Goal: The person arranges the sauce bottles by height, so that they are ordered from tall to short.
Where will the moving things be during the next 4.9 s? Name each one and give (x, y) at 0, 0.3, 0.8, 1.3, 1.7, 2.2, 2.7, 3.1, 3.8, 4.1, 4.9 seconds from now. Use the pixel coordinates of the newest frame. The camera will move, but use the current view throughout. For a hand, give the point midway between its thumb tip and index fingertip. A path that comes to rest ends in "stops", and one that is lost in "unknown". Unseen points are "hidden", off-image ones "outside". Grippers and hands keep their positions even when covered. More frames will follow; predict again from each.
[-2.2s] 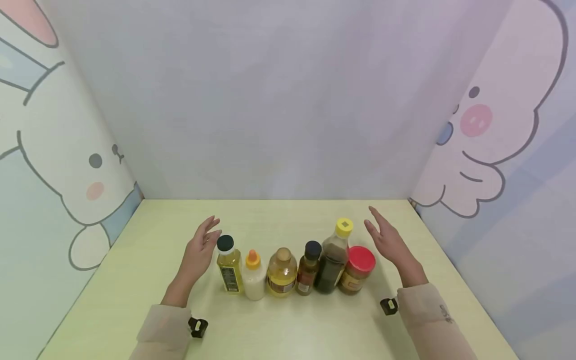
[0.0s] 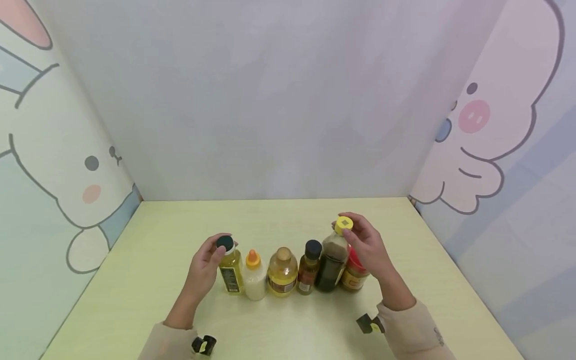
tall dark sauce bottle with yellow cap: (333, 257) (333, 258) (333, 257) (334, 258) (334, 254) (334, 246) (332, 237) (325, 229) (311, 220) (305, 216) (293, 208)
right hand: (342, 226) (342, 227) (342, 228) (342, 226) (341, 222) (340, 212) (338, 200) (331, 192) (315, 182) (308, 177) (293, 168)

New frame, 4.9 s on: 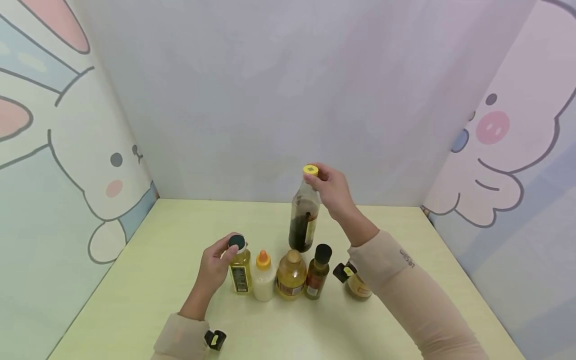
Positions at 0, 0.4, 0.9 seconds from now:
tall dark sauce bottle with yellow cap: (304, 211) (299, 207) (288, 204)
right hand: (305, 171) (297, 166) (285, 162)

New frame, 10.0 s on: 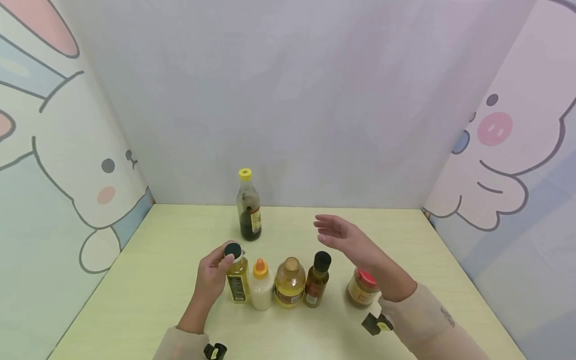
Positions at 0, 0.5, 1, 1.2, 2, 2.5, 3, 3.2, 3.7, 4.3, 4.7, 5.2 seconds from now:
olive oil bottle with dark green cap: (237, 275) (237, 275) (238, 274) (238, 273) (237, 274) (237, 274) (237, 273) (237, 271) (236, 267) (240, 256) (244, 249) (249, 244)
left hand: (233, 253) (233, 253) (233, 252) (233, 252) (233, 253) (234, 255) (233, 252) (233, 250) (233, 245) (238, 231) (243, 223) (250, 216)
right hand: (318, 229) (319, 242) (319, 257) (319, 261) (320, 264) stops

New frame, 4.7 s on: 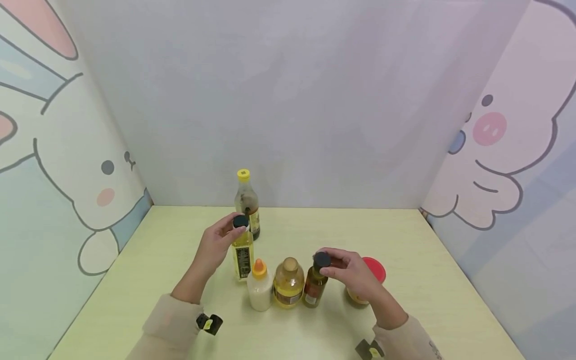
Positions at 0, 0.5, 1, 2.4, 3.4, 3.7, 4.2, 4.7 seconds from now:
olive oil bottle with dark green cap: (243, 249) (248, 244) (255, 239) (272, 223) (271, 216) stops
left hand: (242, 224) (248, 217) (257, 212) (275, 196) (273, 190) (272, 190) stops

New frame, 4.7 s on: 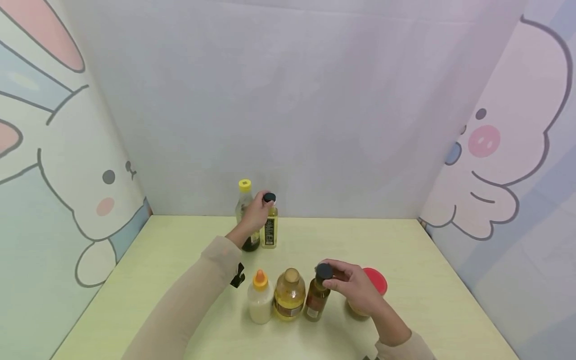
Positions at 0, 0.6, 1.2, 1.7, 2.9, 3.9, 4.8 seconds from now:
left hand: (270, 196) (270, 197) (268, 203) (265, 211) (261, 237) (260, 261) (266, 282)

